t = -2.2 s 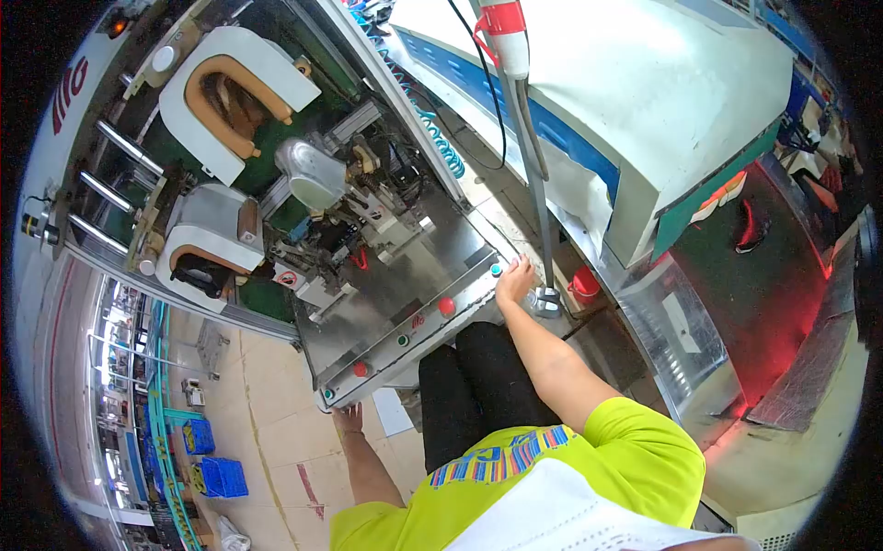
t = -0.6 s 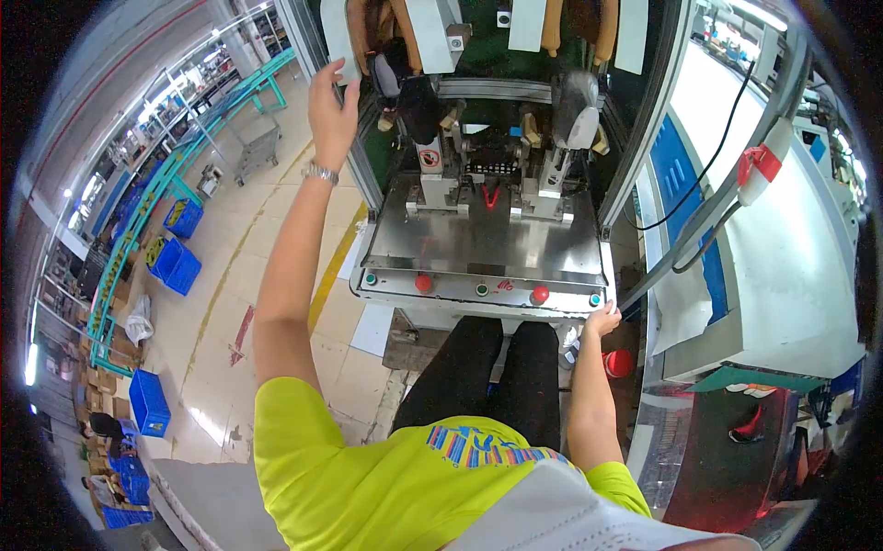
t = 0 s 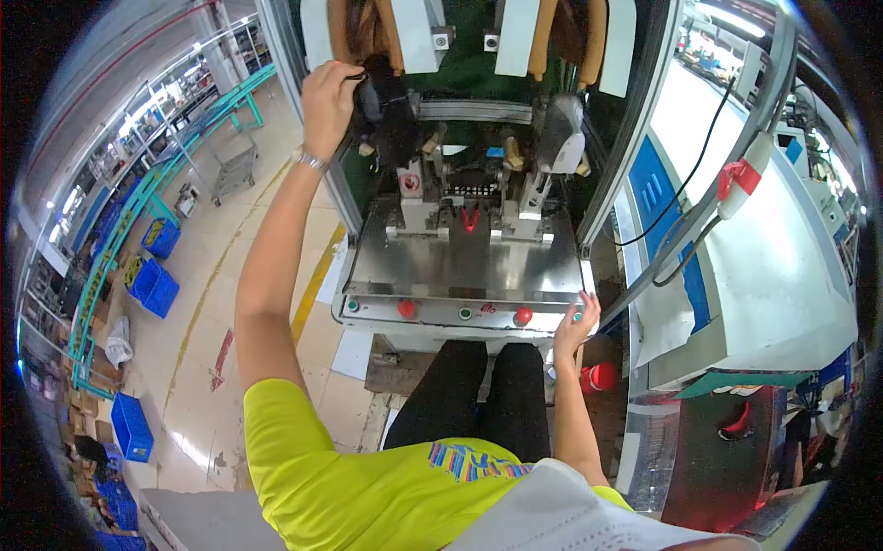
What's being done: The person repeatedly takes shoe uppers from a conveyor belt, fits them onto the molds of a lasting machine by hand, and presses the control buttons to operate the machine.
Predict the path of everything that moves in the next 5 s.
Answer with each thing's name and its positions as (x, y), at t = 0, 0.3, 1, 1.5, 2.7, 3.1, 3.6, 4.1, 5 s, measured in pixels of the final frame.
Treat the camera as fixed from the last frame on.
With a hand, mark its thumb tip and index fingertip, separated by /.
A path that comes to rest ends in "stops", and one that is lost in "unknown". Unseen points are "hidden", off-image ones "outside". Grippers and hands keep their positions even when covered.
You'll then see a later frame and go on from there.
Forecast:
black boot upper: (392, 118) (417, 199) (724, 414) stops
left hand: (355, 73)/(356, 69) (460, 105)/(462, 93) (715, 312)/(729, 298) (643, 520)/(613, 508) (547, 457)/(541, 444) (615, 513)/(619, 521) (620, 538)/(658, 546) (626, 537)/(650, 547) (556, 516)/outside
right hand: (574, 304)/(585, 294) (483, 301)/(527, 240) (736, 430)/(735, 416) (646, 414)/(646, 415) (530, 365)/(534, 356) stops

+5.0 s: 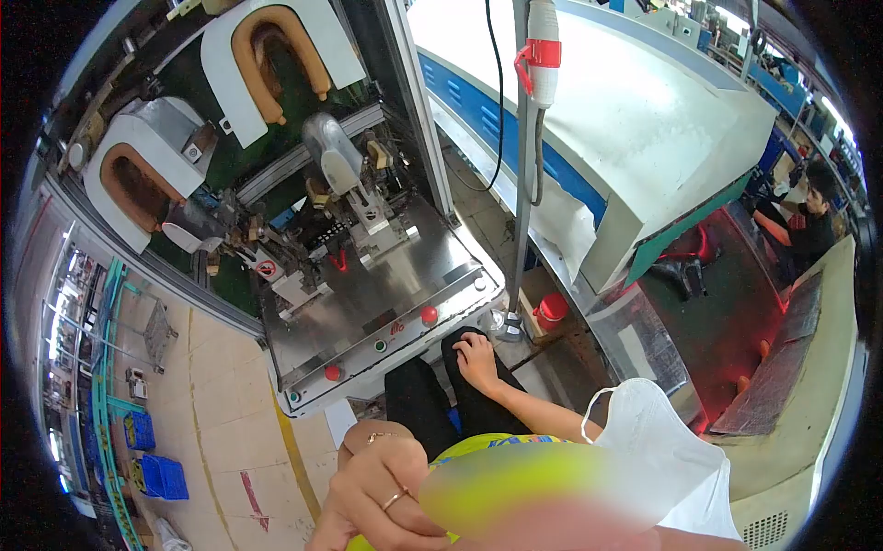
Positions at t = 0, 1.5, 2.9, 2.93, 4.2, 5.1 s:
left hand: outside (515, 515)/outside (606, 523)/(638, 526) (597, 524)/(631, 530) (680, 428)/(693, 361) outside
right hand: (461, 353)/(459, 346) (469, 349)/(468, 343) (474, 347)/(473, 340) (474, 347)/(473, 340) (474, 352)/(472, 344) (610, 444)/(600, 443)

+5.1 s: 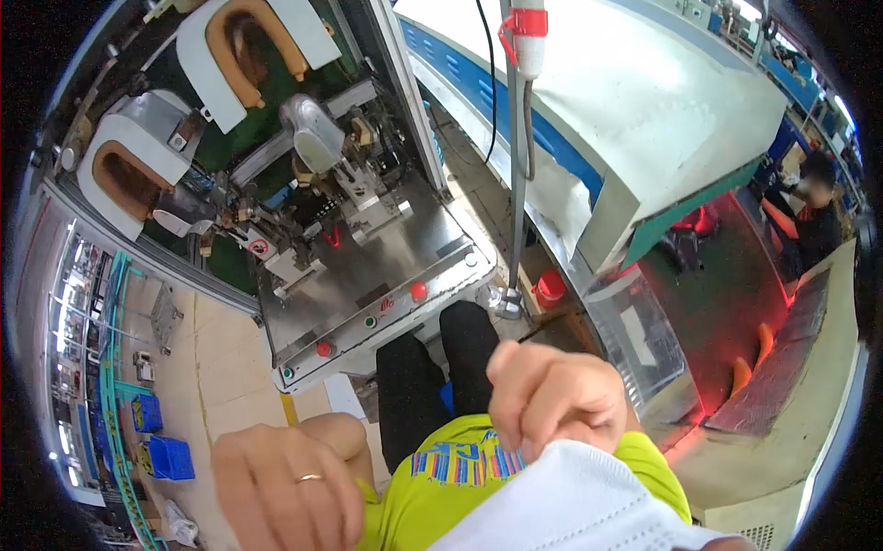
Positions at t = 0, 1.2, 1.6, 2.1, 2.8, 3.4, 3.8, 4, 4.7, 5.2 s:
left hand: outside outside (257, 548)/outside (244, 526)/(202, 526) outside outside outside outside (261, 312)/(297, 299) (416, 378)/(411, 360)
right hand: (544, 456)/(531, 453) (419, 391)/(408, 386) (431, 320)/(431, 315) (445, 338)/(446, 333) stops

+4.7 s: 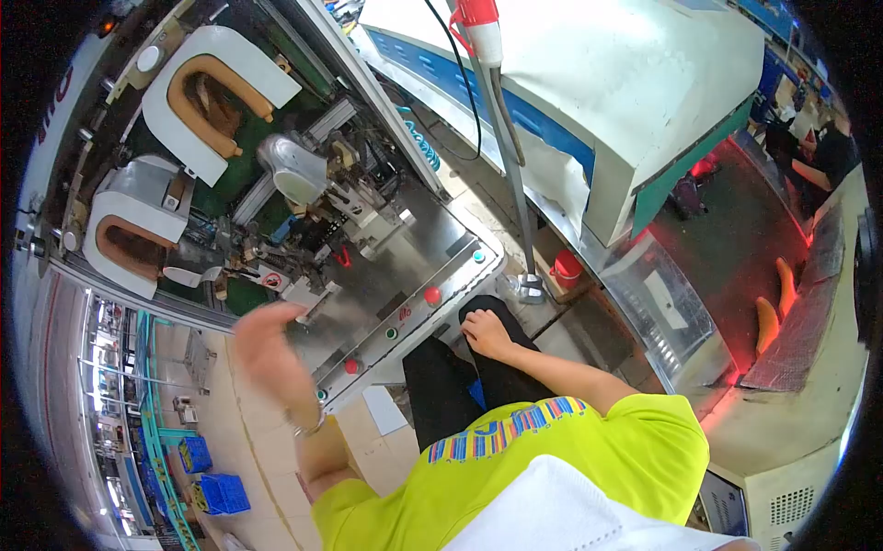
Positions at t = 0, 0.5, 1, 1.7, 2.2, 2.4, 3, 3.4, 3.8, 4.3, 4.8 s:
left hand: (263, 351)/(292, 334) (443, 381)/(436, 365) (427, 366)/(403, 360) (426, 365)/(402, 360) (426, 363)/(403, 359) (426, 363)/(403, 359) (421, 362)/(402, 359) (420, 355)/(396, 361) stops

